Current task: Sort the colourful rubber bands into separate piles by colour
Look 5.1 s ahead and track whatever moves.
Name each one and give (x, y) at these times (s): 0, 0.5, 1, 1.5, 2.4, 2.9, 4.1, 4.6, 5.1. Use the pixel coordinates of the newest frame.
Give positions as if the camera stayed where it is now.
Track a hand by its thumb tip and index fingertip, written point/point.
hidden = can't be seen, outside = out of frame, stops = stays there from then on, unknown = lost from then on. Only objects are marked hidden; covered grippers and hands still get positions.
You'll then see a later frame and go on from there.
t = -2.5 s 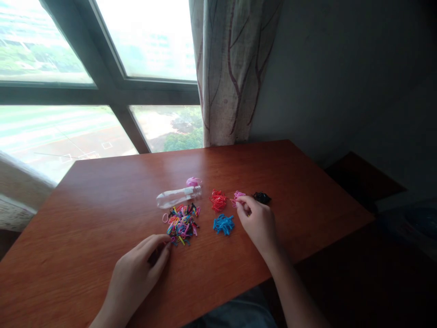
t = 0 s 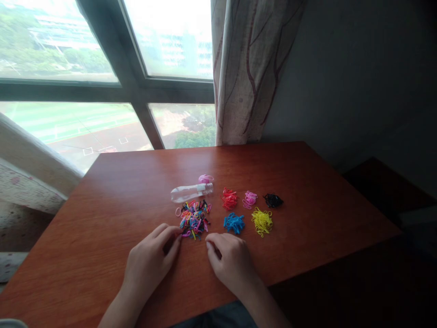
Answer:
black rubber band: hidden hidden hidden hidden hidden (198, 234) (199, 238) (202, 242) (278, 207)
left hand: (179, 237)/(181, 235) (180, 237)/(181, 234) (180, 237)/(181, 235) (183, 237)/(184, 235) (182, 235)/(181, 235) (189, 244)/(191, 242) (191, 244)/(193, 242) (181, 237)/(181, 235) (182, 238)/(182, 235)
right hand: (212, 245)/(208, 249) (212, 244)/(208, 248) (212, 244)/(208, 248) (212, 244)/(207, 247) (209, 246)/(202, 239) (208, 246)/(202, 234) (206, 246)/(205, 239) (211, 244)/(207, 244) (282, 208)/(281, 210)

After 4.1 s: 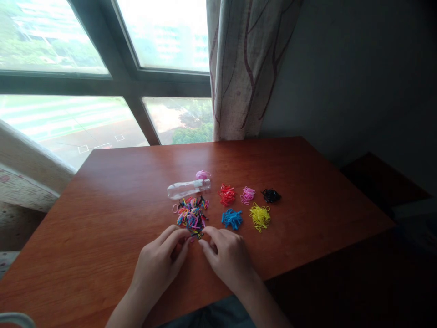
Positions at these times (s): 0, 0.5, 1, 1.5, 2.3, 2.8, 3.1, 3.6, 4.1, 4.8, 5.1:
black rubber band: (197, 234) (200, 238) (276, 202) (274, 195) hidden hidden hidden hidden hidden hidden hidden
pink rubber band: (191, 241) (191, 241) (191, 241) (191, 241) (188, 240) (188, 240) (202, 220) (253, 191) hidden hidden hidden
left hand: (188, 241)/(191, 239) (178, 233)/(178, 232) (179, 235)/(179, 232) (180, 236)/(182, 233) (184, 242)/(187, 241) (184, 240)/(186, 242) (198, 221)/(201, 222) (247, 192)/(246, 194) (242, 195)/(243, 195) (187, 228)/(189, 228) (182, 238)/(184, 237)
right hand: (204, 242)/(202, 235) (208, 240)/(205, 241) (280, 203)/(279, 205) (280, 194)/(279, 195) (213, 238)/(208, 243) (212, 241)/(208, 246) (211, 241)/(208, 246) (211, 242)/(208, 246) (211, 241)/(208, 245) (207, 247)/(202, 248) (208, 244)/(201, 240)

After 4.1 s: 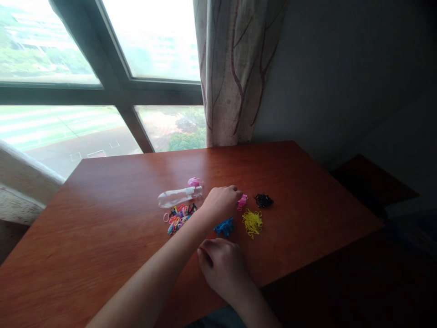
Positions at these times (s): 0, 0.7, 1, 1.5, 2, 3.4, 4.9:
yellow rubber band: (187, 245) (187, 245) (187, 245) (187, 245) (187, 245) (187, 245) (257, 229)
blue rubber band: hidden hidden hidden (189, 241) (189, 243) (221, 236) hidden
left hand: (234, 201)/(236, 201) (178, 238)/(180, 238) (172, 249)/(175, 248) stops
right hand: (203, 251)/(200, 255) (199, 257)/(194, 259) (200, 254)/(193, 250) (201, 245)/(194, 244) (198, 247)/(194, 251) (225, 241)/(219, 241) (263, 232)/(262, 231)

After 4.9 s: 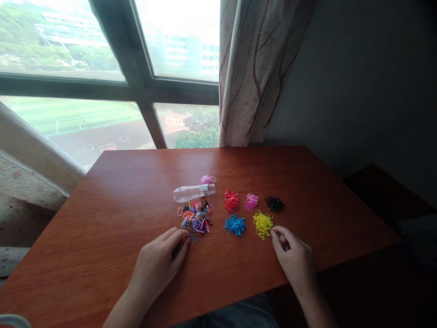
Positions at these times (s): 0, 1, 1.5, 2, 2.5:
blue rubber band: (194, 239) (194, 239) (195, 237) (220, 236) (234, 224)
left hand: (188, 241)/(189, 240) (187, 240)/(189, 240) (186, 241)/(188, 240) (211, 236)/(214, 237) (226, 233)/(226, 237)
right hand: (275, 234)/(273, 232) (220, 248)/(216, 252) (220, 247)/(215, 253) (218, 261)/(215, 267) (218, 262)/(215, 268)

